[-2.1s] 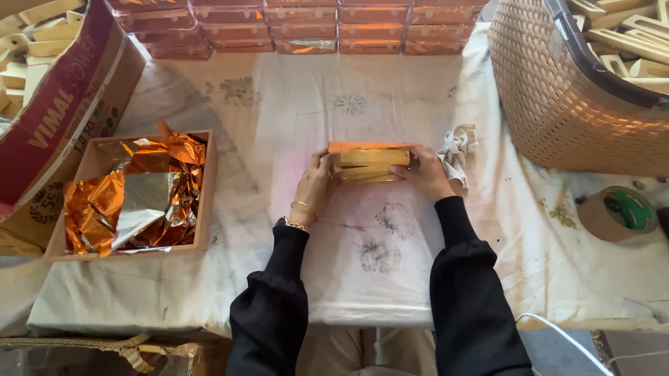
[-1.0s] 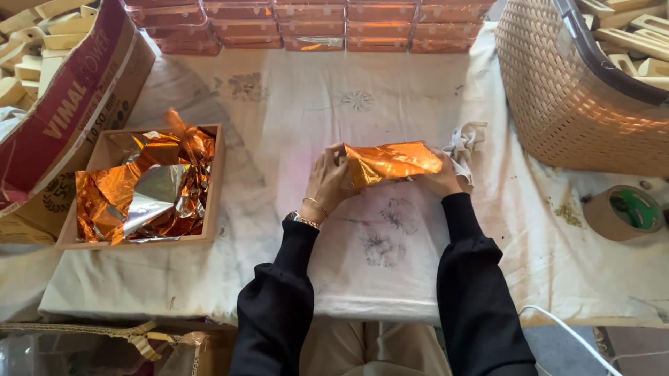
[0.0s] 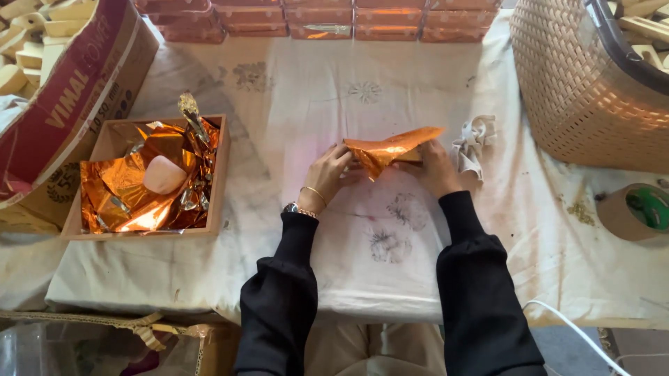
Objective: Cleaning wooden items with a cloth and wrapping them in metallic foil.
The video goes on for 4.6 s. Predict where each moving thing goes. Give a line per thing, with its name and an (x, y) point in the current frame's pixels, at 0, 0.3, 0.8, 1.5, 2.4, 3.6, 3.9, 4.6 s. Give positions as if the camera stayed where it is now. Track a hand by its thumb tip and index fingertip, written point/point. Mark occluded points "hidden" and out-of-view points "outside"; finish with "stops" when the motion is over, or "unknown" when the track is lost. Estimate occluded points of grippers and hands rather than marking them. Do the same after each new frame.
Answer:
left hand: (357, 177)/(352, 164) (354, 170)/(358, 149) (354, 155)/(353, 139) (354, 155)/(354, 140) (370, 168)/(371, 156) (362, 172)/(360, 142) (360, 172)/(349, 137) (356, 160)/(342, 148)
right hand: (397, 164)/(413, 141) (398, 162)/(405, 143) (402, 159)/(405, 146) (413, 153)/(408, 145) (407, 151)/(424, 125) (400, 168)/(401, 145) (403, 167)/(406, 143) (412, 152)/(417, 144)

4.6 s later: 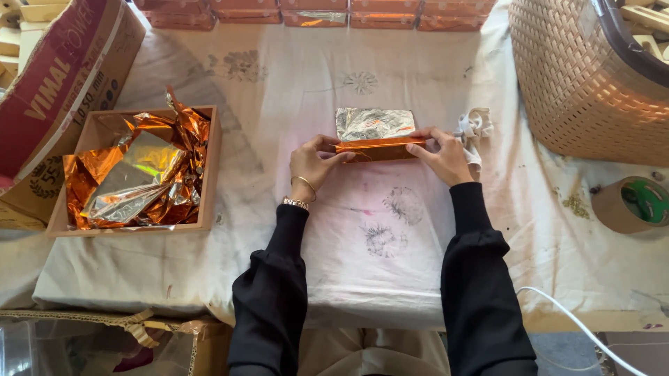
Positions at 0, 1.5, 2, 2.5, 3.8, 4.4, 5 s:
left hand: (352, 155)/(338, 144) (381, 208)/(388, 206) outside (335, 94)/(358, 90) (341, 124)/(336, 123) (368, 174)/(366, 143) (358, 157)/(364, 154)
right hand: (410, 147)/(415, 138) (433, 134)/(424, 127) (431, 131)/(422, 125) (428, 130)/(415, 129) (405, 141)/(421, 114) (411, 152)/(408, 144) (407, 157)/(405, 147)

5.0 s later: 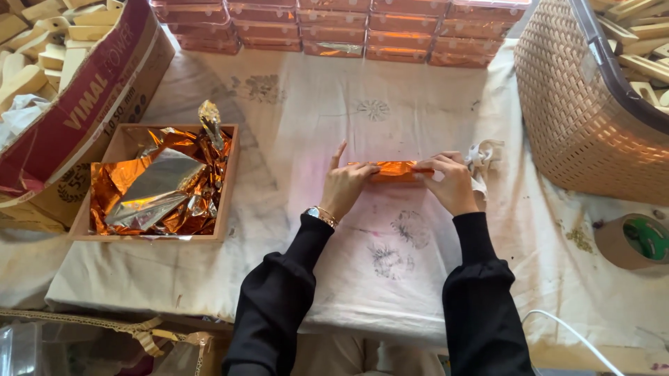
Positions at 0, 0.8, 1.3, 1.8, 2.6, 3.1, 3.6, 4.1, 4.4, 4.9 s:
bundle of wooden pieces in orange foil: (394, 170) (387, 173) (389, 171) (389, 170) (343, 127) (302, 109) (292, 114) stops
white cleaning cloth: (482, 165) (482, 165) (482, 165) (482, 165) (482, 165) (482, 165) (481, 161) (407, 166) (366, 178) (367, 173)
left hand: (371, 172)/(376, 170) (363, 170)/(368, 163) (361, 170)/(366, 160) (366, 178)/(365, 166) (323, 144)/(321, 134) (287, 116)/(283, 119) (282, 113)/(276, 113) (383, 184)/(369, 149) (377, 184)/(367, 158) (362, 165)/(358, 158)
right hand: (418, 175)/(417, 165) (411, 168)/(414, 162) (408, 179)/(410, 163) (406, 177)/(412, 161) (411, 170)/(418, 158) (424, 165)/(425, 156) (443, 163)/(463, 141) (410, 171)/(411, 147) (376, 177)/(377, 153) (385, 175)/(383, 161)

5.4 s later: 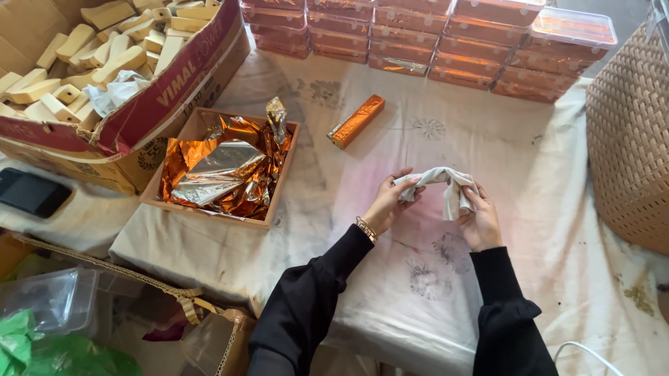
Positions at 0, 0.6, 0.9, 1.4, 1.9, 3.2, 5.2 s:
white cleaning cloth: (441, 183) (440, 185) (432, 186) (430, 185) (442, 188) (407, 176) (412, 181)
left hand: (414, 179)/(412, 170) (415, 182)/(414, 174) (415, 184)/(415, 175) (418, 184)/(422, 176) (433, 200)/(436, 186) (405, 172)/(406, 173) (408, 181)/(406, 184)
right hand: (468, 188)/(463, 177) (454, 190)/(463, 170) (446, 192)/(450, 175) (440, 191)/(437, 181) (441, 192)/(442, 180) (490, 177)/(475, 162) outside

